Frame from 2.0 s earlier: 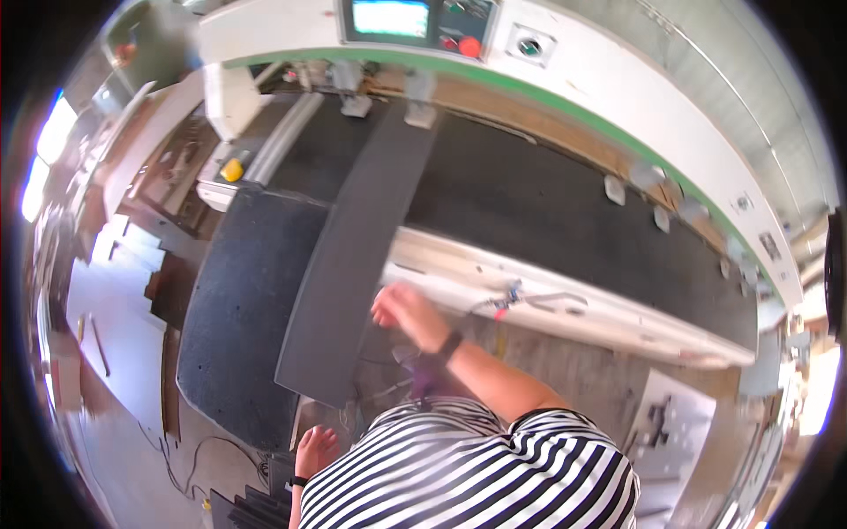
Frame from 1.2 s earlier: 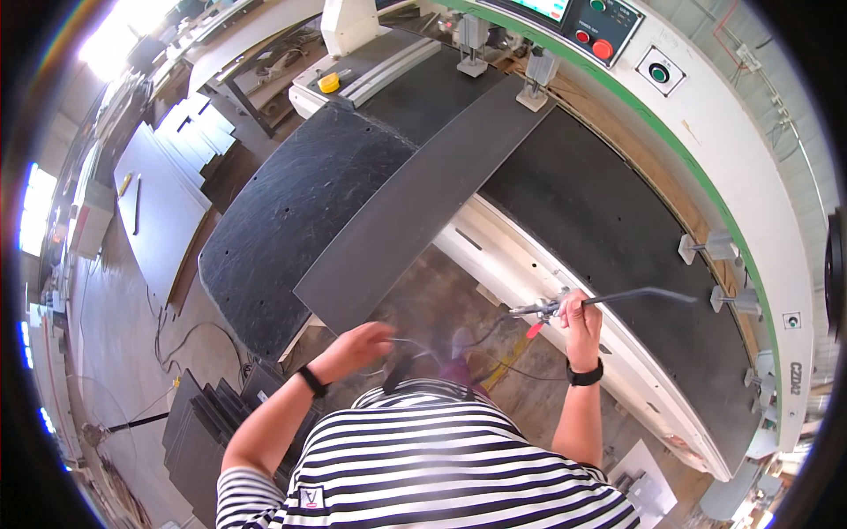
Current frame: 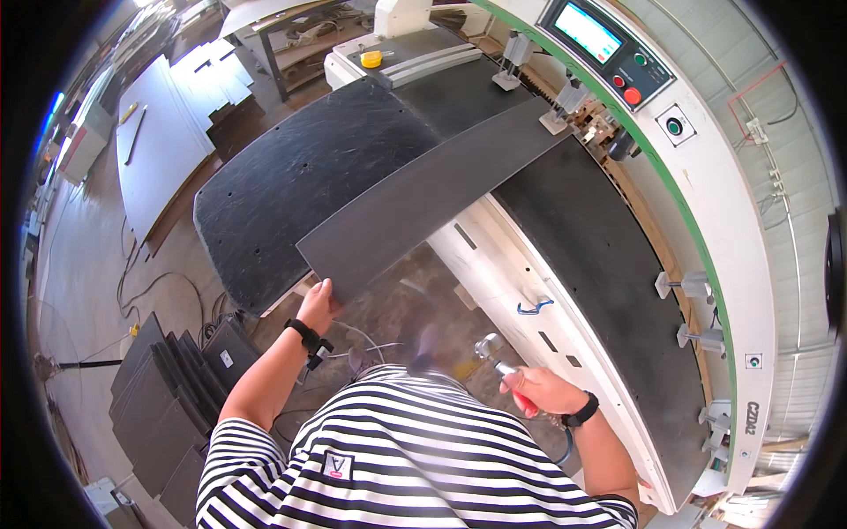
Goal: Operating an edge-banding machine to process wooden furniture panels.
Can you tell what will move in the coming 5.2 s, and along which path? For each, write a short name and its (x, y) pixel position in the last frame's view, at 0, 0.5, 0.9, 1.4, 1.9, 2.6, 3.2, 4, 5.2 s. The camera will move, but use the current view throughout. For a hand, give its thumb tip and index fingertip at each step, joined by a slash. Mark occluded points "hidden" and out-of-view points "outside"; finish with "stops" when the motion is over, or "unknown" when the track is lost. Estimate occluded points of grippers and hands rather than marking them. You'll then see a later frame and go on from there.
air blow gun with red trigger: (500, 362) (478, 349) (559, 269) (603, 213) (586, 254) (503, 333) (560, 272) (545, 311) (535, 310)
long dark gray panel: (426, 193) (426, 193) (426, 193) (426, 193) (426, 193) (426, 193) (426, 193) (426, 193) (401, 226)
left hand: (327, 277)/(333, 280) (329, 278)/(338, 278) (327, 277)/(336, 278) (323, 279)/(332, 282) (321, 280)/(325, 289) (326, 277)/(329, 289) (324, 276)/(327, 287) (301, 282)/(307, 293) (257, 350)/(262, 346)
right hand: (518, 363)/(516, 380) (502, 344)/(504, 365) (564, 263)/(556, 288) (589, 205)/(577, 227) (574, 249)/(561, 274) (518, 330)/(507, 351) (540, 271)/(530, 282) (529, 312)/(537, 311) (432, 249)/(430, 239)

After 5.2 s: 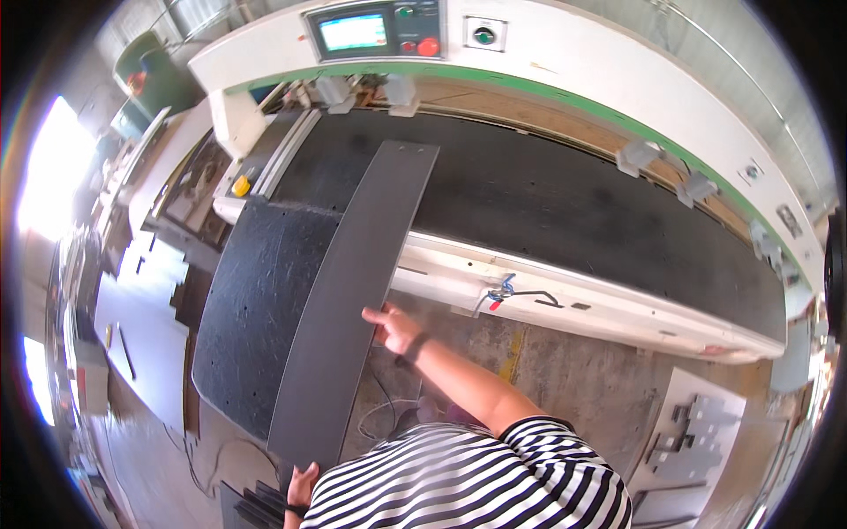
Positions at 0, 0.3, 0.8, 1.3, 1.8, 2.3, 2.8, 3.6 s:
long dark gray panel: (344, 304) (374, 289) (553, 369) (653, 457) (662, 499) hidden hidden hidden
left hand: (307, 470)/(309, 464) (294, 437)/(296, 436) (372, 380)/(373, 370) (622, 458)/(627, 451) (630, 489)/(623, 489) (531, 409)/(528, 402) (379, 475)/(382, 470) outside
right hand: (363, 312)/(360, 303) (393, 351)/(393, 333) (570, 418)/(574, 412) (643, 479)/(641, 473) (623, 510)/(622, 506) (599, 457)/(595, 455) (489, 378)/(488, 378) (350, 404)/(355, 403)

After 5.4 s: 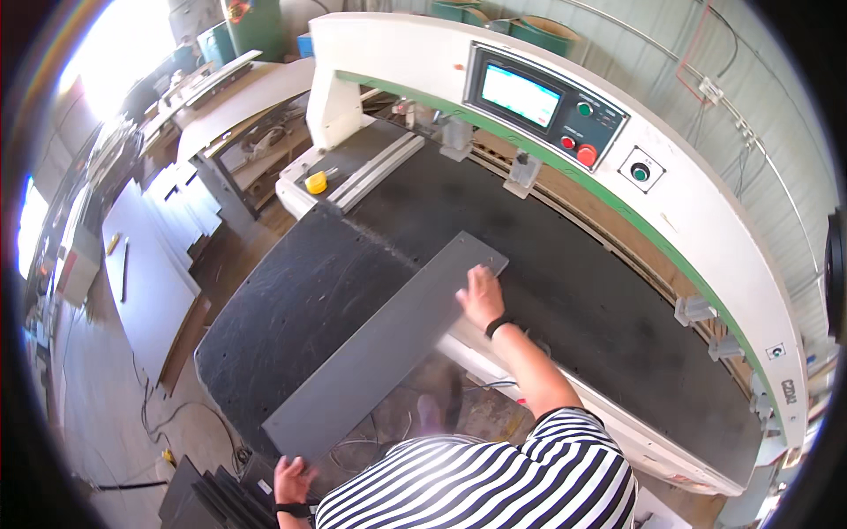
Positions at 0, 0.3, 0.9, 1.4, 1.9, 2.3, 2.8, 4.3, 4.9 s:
dark gray panel with drilled holes: (384, 346) (444, 284) (461, 275) (460, 278) (462, 287) (455, 291) stops
dark gray panel with drilled holes: outside outside outside outside outside outside outside outside (208, 433)
left hand: (295, 462)/(289, 451) (360, 404)/(364, 394) (394, 391)/(397, 386) (395, 389)/(400, 391) (397, 389)/(399, 392) (345, 424)/(351, 420) outside/(322, 528) outside (254, 478)/(252, 463)
right hand: (469, 294)/(480, 275) (448, 296)/(471, 269) (471, 281)/(488, 255) (497, 256)/(508, 239) (644, 180)/(652, 183) (636, 185)/(639, 187) (442, 277)/(439, 281) (325, 442)/(330, 442) (366, 441)/(369, 438)

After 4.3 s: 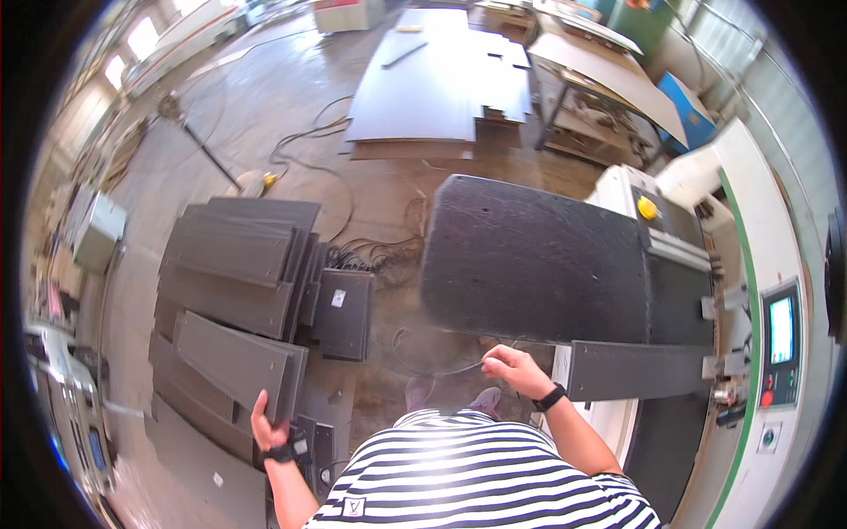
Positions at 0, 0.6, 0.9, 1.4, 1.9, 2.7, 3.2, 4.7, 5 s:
dark gray panel with drilled holes: (233, 362) (442, 246) (483, 238) stops
left hand: (263, 392)/(270, 385) (403, 313)/(411, 299) (434, 284)/(437, 279) (400, 264)/(403, 253) (423, 312)/(431, 298) (438, 347)/(441, 338) (443, 354)/(443, 348) (436, 356)/(435, 353) (414, 359)/(413, 357)
right hand: (489, 358)/(486, 360) (511, 390)/(507, 389) (548, 419)/(544, 419) (592, 389)/(584, 389) (596, 388)/(589, 386) (605, 381)/(594, 380) (604, 375)/(589, 377) (667, 400)/(666, 404) (588, 378)/(584, 379)

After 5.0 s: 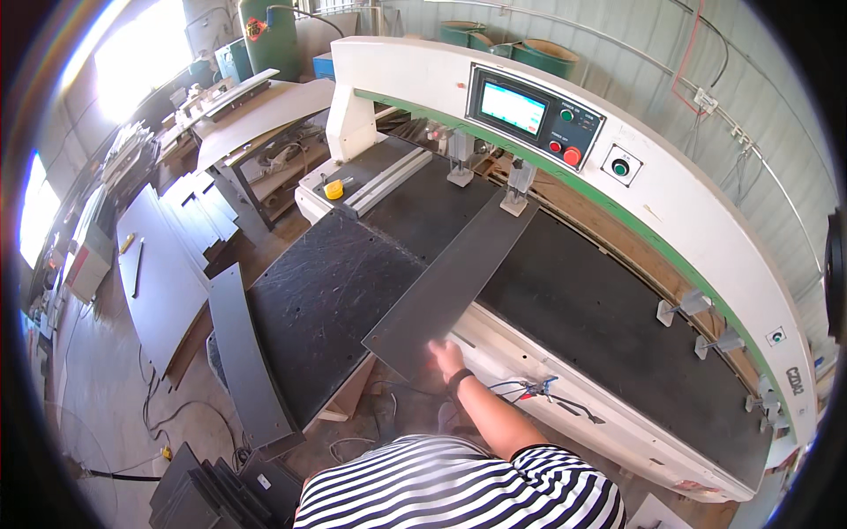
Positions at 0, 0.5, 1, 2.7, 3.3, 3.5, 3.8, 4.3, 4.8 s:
dark gray panel with drilled holes: (450, 280) (450, 280) (450, 280) (450, 280) (450, 280) (450, 280) (448, 281) (381, 298) (244, 285)
left hand: (326, 466)/(327, 465) (329, 454)/(330, 454) (329, 451)/(330, 451) (331, 460)/(333, 459) (360, 437)/(361, 438) (361, 443)/(361, 443) (342, 446)/(342, 445) (304, 374)/(304, 366) (162, 281)/(183, 257)
right hand: (429, 338)/(432, 340) (430, 336)/(430, 335) (429, 336)/(428, 336) (442, 323)/(439, 325) (441, 312)/(439, 310) (439, 310)/(438, 306) (438, 308)/(436, 304) (384, 345)/(380, 329) (391, 332)/(395, 314)

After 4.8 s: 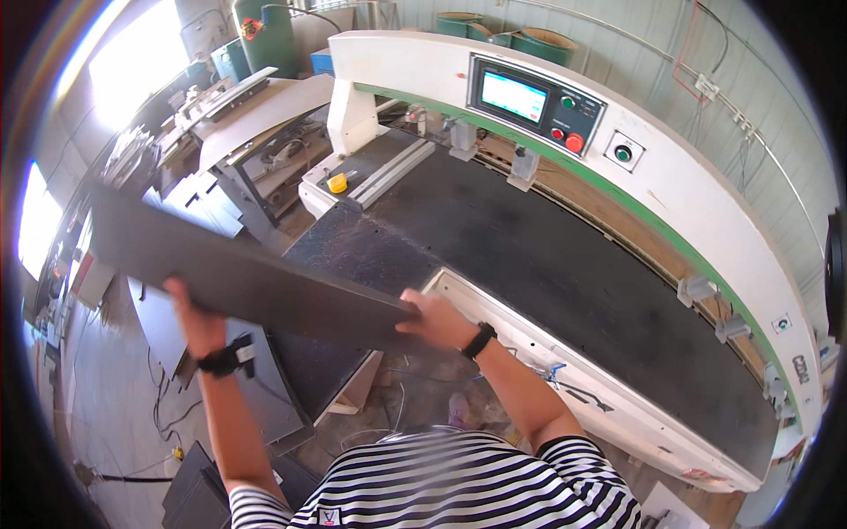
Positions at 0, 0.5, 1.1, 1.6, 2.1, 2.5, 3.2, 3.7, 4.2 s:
air blow gun with red trigger: (551, 380) (551, 380) (551, 380) (551, 380) (551, 380) (551, 380) (551, 380) (541, 366) (518, 343)
dark gray panel with drilled holes: (251, 280) (373, 334) (452, 282) (467, 262) (472, 261) (460, 273) stops
left hand: (169, 280)/(189, 256) (247, 411)/(251, 407) (380, 389)/(384, 382) (410, 368)/(411, 363) (384, 369)/(388, 369) (360, 386)/(364, 385) (337, 401)/(342, 400) (445, 404)/(453, 370) (495, 384)/(500, 369)
right hand: (401, 323)/(404, 303) (403, 265)/(412, 265) (458, 298)/(468, 272) (473, 275)/(482, 252) (608, 170)/(618, 169) (629, 155)/(636, 154) (531, 376)/(549, 386) (560, 353)/(547, 366) (487, 365)/(504, 352)

